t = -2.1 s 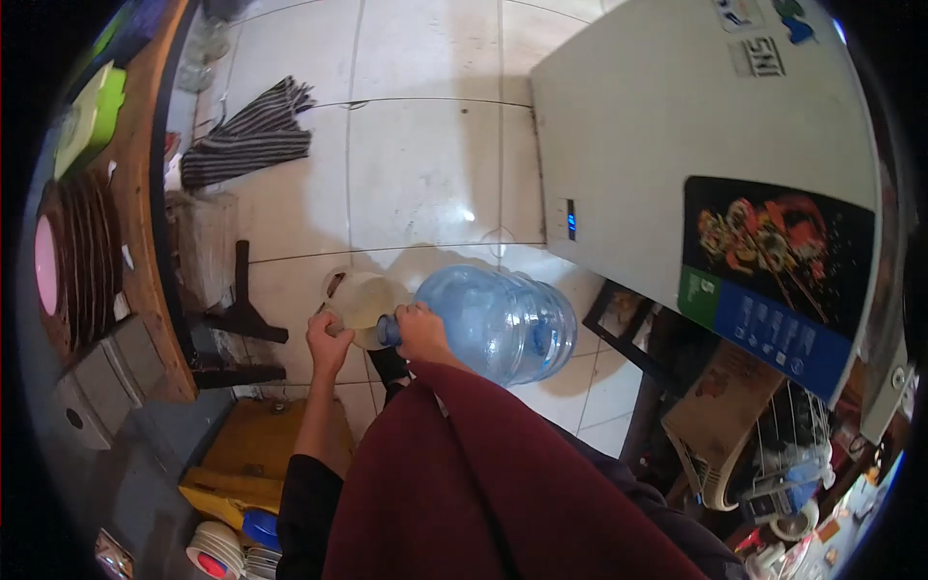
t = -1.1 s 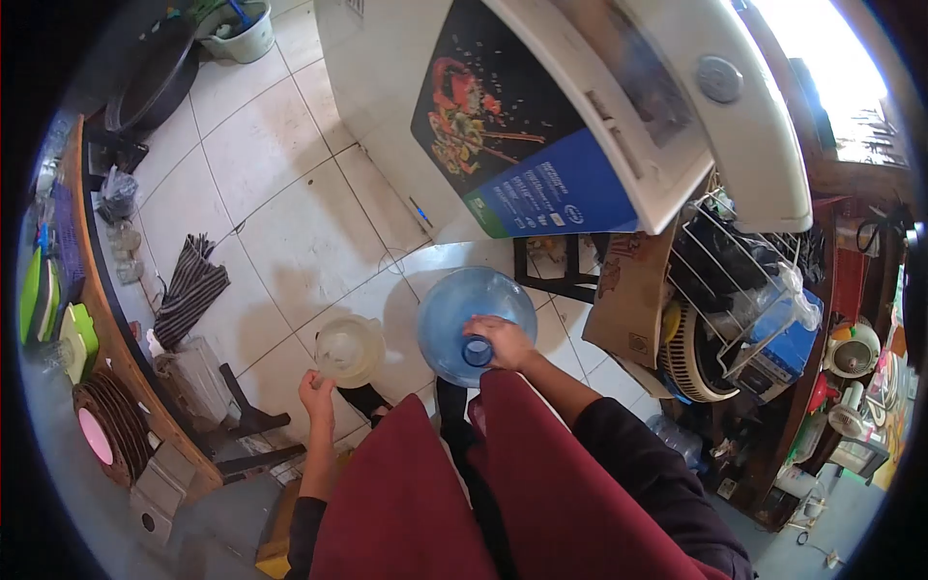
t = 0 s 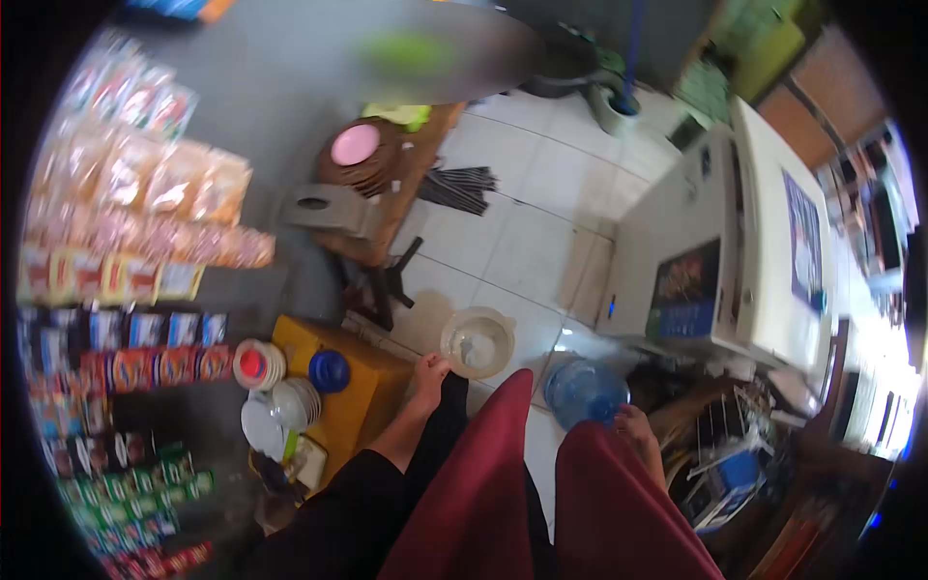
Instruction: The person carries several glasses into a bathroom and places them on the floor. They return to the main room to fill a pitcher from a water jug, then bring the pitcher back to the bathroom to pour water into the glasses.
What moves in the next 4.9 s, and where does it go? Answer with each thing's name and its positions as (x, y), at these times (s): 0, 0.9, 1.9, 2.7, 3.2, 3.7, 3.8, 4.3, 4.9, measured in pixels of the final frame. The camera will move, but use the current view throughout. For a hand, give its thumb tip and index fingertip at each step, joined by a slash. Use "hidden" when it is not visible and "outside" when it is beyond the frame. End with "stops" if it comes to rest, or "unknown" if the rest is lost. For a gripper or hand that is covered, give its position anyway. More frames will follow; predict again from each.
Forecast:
translucent plastic pitcher: (477, 342) (402, 348) (481, 347) (491, 347) (481, 335) (393, 394) (378, 406) (335, 418) (314, 377)
round blue pitcher lid: (329, 371) (329, 371) (329, 371) (329, 371) (329, 371) (329, 371) (329, 371) (331, 371) (319, 285)
small blue jug cap: (819, 302) (819, 299) (609, 399) (605, 410) (601, 408) hidden hidden hidden hidden
left hand: (442, 365)/(438, 364) (361, 377)/(363, 365) (446, 364)/(452, 350) (462, 358)/(466, 348) (452, 354)/(452, 342) (377, 424)/(375, 415) (364, 440)/(362, 432) (330, 448)/(328, 441) (313, 416)/(308, 421)
right hand: (616, 415)/(616, 410) (821, 309)/(834, 314) (599, 403)/(618, 392) (601, 407)/(620, 408) (593, 417)/(617, 410) (511, 295)/(510, 276) (449, 306)/(443, 293) (349, 374)/(344, 373) (344, 294)/(349, 242)

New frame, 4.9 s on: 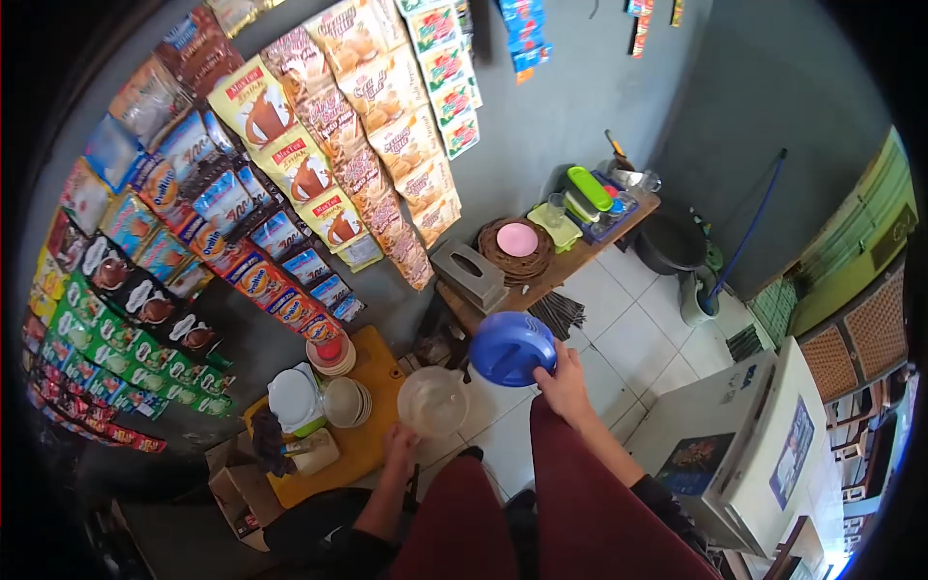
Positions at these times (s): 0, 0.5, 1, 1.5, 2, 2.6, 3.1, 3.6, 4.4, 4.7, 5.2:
translucent plastic pitcher: (434, 402) (501, 442) (548, 482) (553, 485) (536, 430) (451, 439) (499, 551) outside outside outside hidden
round blue pitcher lid: (512, 349) (529, 442) (558, 501) (556, 511) (538, 441) (437, 431) (485, 575) outside outside hidden hidden
left hand: (412, 429)/(404, 430) (460, 442)/(475, 438) (466, 462)/(485, 454) (458, 465)/(484, 456) (422, 446)/(447, 432) (385, 473)/(398, 467) outside outside unknown
right hand: (540, 368)/(558, 338) (571, 455)/(592, 444) (580, 501)/(579, 472) (573, 507)/(570, 477) (476, 526)/(463, 451) (426, 404)/(414, 415) (443, 532)/(468, 553) outside outside outside unknown

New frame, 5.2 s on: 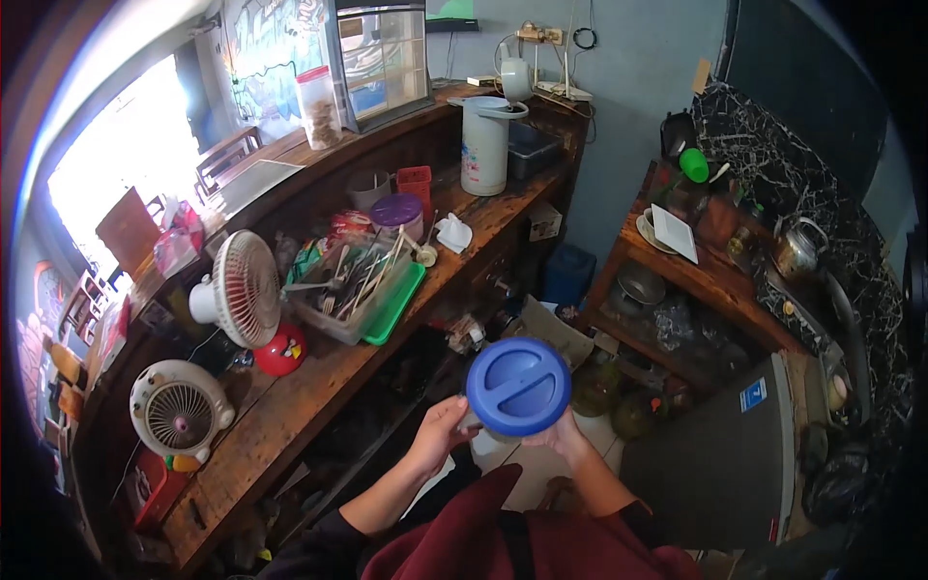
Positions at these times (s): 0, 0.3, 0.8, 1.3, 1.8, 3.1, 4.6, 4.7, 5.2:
translucent plastic pitcher: (515, 409) (525, 274) (494, 198) (470, 184) (464, 175) (464, 175) hidden hidden hidden
round blue pitcher lid: (518, 386) (526, 240) (492, 170) (471, 157) (463, 148) (463, 148) hidden hidden hidden
white desk fan with red base: (245, 296) (245, 296) (245, 296) (245, 296) (245, 296) (216, 329) hidden hidden hidden
left hand: (461, 400)/(478, 408) (486, 253)/(498, 258) (487, 188)/(493, 195) (487, 171)/(489, 177) (475, 175)/(464, 176) (270, 368)/(252, 363) (546, 542)/(555, 535) (553, 552)/(560, 548) outside
right hand: (556, 386)/(525, 399) (555, 263)/(541, 280) (516, 176)/(498, 182) (492, 167)/(479, 172) (501, 185)/(502, 181) (302, 363)/(286, 341) outside outside outside

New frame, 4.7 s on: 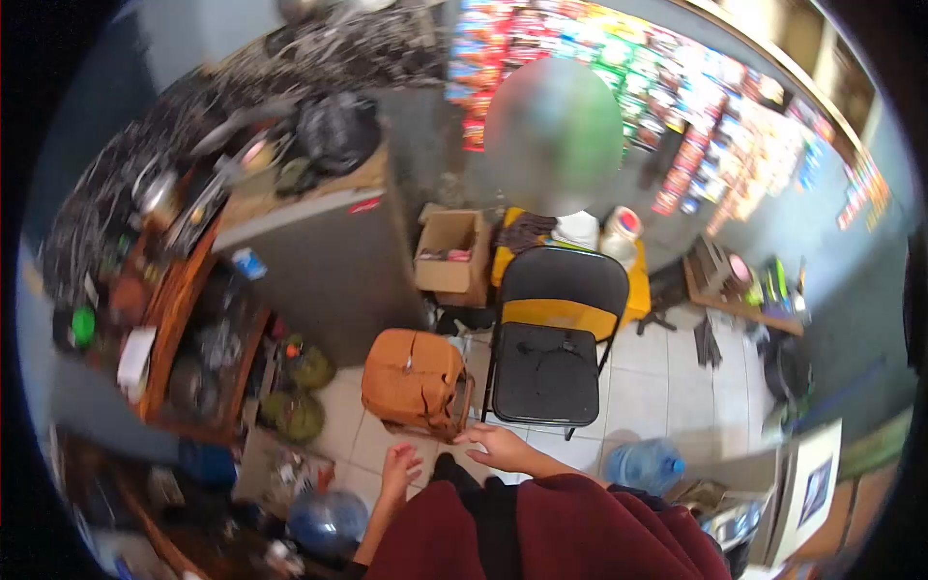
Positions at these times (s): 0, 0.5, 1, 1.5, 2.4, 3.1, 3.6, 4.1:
clear glass mug: hidden hidden hidden hidden (790, 261) (771, 267) stops
left hand: (414, 453)/(410, 444) (498, 345)/(500, 342) (670, 405)/(667, 407) (706, 349)/(701, 353) (776, 290)/(773, 294) (761, 274)/(755, 280) stops
right hand: (471, 452)/(460, 440) (563, 421)/(571, 395) (682, 432)/(688, 416) (745, 389)/(749, 378) (794, 327)/(796, 323) (770, 306)/(766, 307) (772, 306)/(773, 305) (781, 305)/(777, 305)

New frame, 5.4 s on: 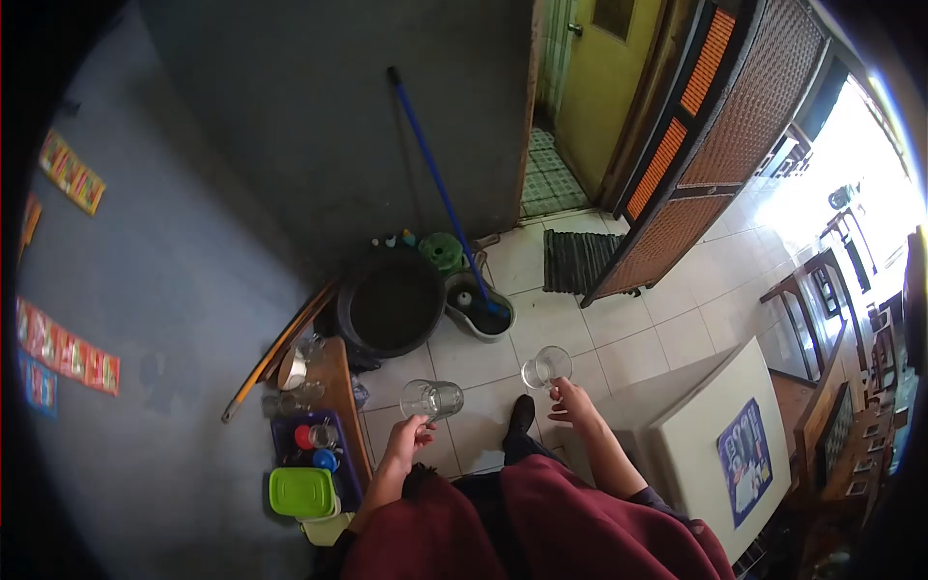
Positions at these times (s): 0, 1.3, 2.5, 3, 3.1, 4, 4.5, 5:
clear glass mug: (431, 400) (474, 187) (670, 108) (711, 139) (716, 145) (691, 147) (595, 117) (567, 85)
clear glass mug: (547, 368) (572, 210) hidden hidden hidden (672, 222) (652, 172) (605, 101)
orange woven folding screen: (710, 152) (710, 152) (739, 110) (752, 128) (754, 134) (726, 138) stops
left hand: (422, 415)/(426, 424) (466, 215)/(464, 224) (672, 124)/(676, 140) (714, 157)/(717, 171) (717, 161)/(722, 179) (688, 160)/(690, 173) (588, 127)/(588, 132) (566, 93)/(570, 99)
right hand: (554, 379)/(554, 393) (579, 214)/(577, 227) (638, 187)/(641, 187) (657, 224)/(656, 223) (663, 226)/(661, 222) (680, 219)/(687, 231) (659, 172)/(658, 186) (612, 98)/(614, 110)

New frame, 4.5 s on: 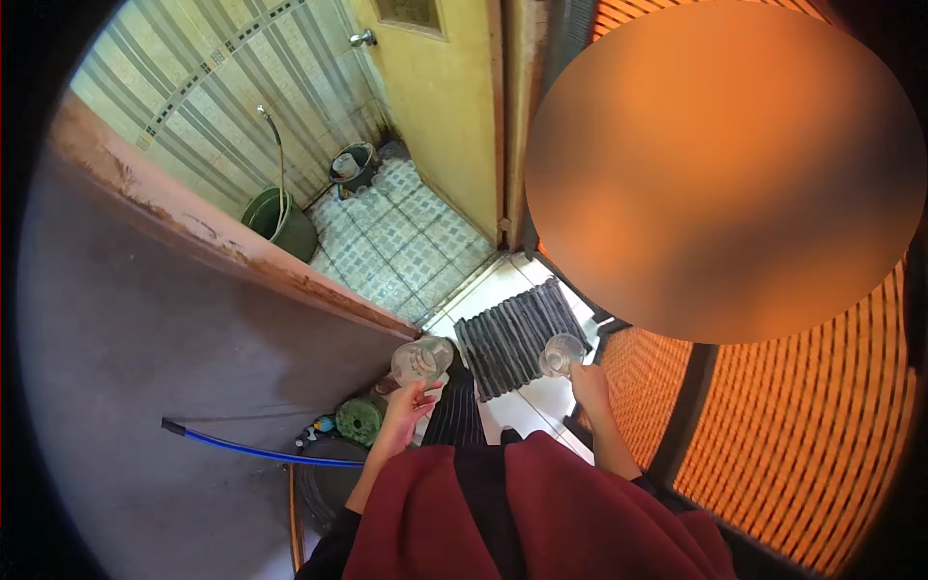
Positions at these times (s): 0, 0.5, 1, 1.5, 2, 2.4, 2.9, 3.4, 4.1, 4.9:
clear glass mug: (422, 361) (367, 229) (330, 173) (306, 187) (335, 215) (343, 219) (347, 219) hidden hidden hidden
clear glass mug: (561, 355) (440, 203) (396, 144) (349, 171) (355, 205) (361, 210) (360, 210) hidden hidden hidden
left hand: (420, 383)/(424, 396) (367, 242)/(380, 247) (331, 178)/(343, 181) (306, 189)/(314, 193) (336, 216)/(342, 219) (345, 220)/(351, 223) (346, 220)/(346, 228) (250, 169)/(245, 176) (201, 213)/(198, 226) (439, 202)/(450, 219)
right hand: (574, 363)/(575, 378) (450, 200)/(463, 217) (404, 142)/(415, 147) (349, 168)/(358, 173) (353, 206)/(362, 212) (360, 211)/(367, 218) (361, 211)/(366, 216) (303, 138)/(302, 141) (208, 200)/(205, 209) (399, 221)/(413, 228)

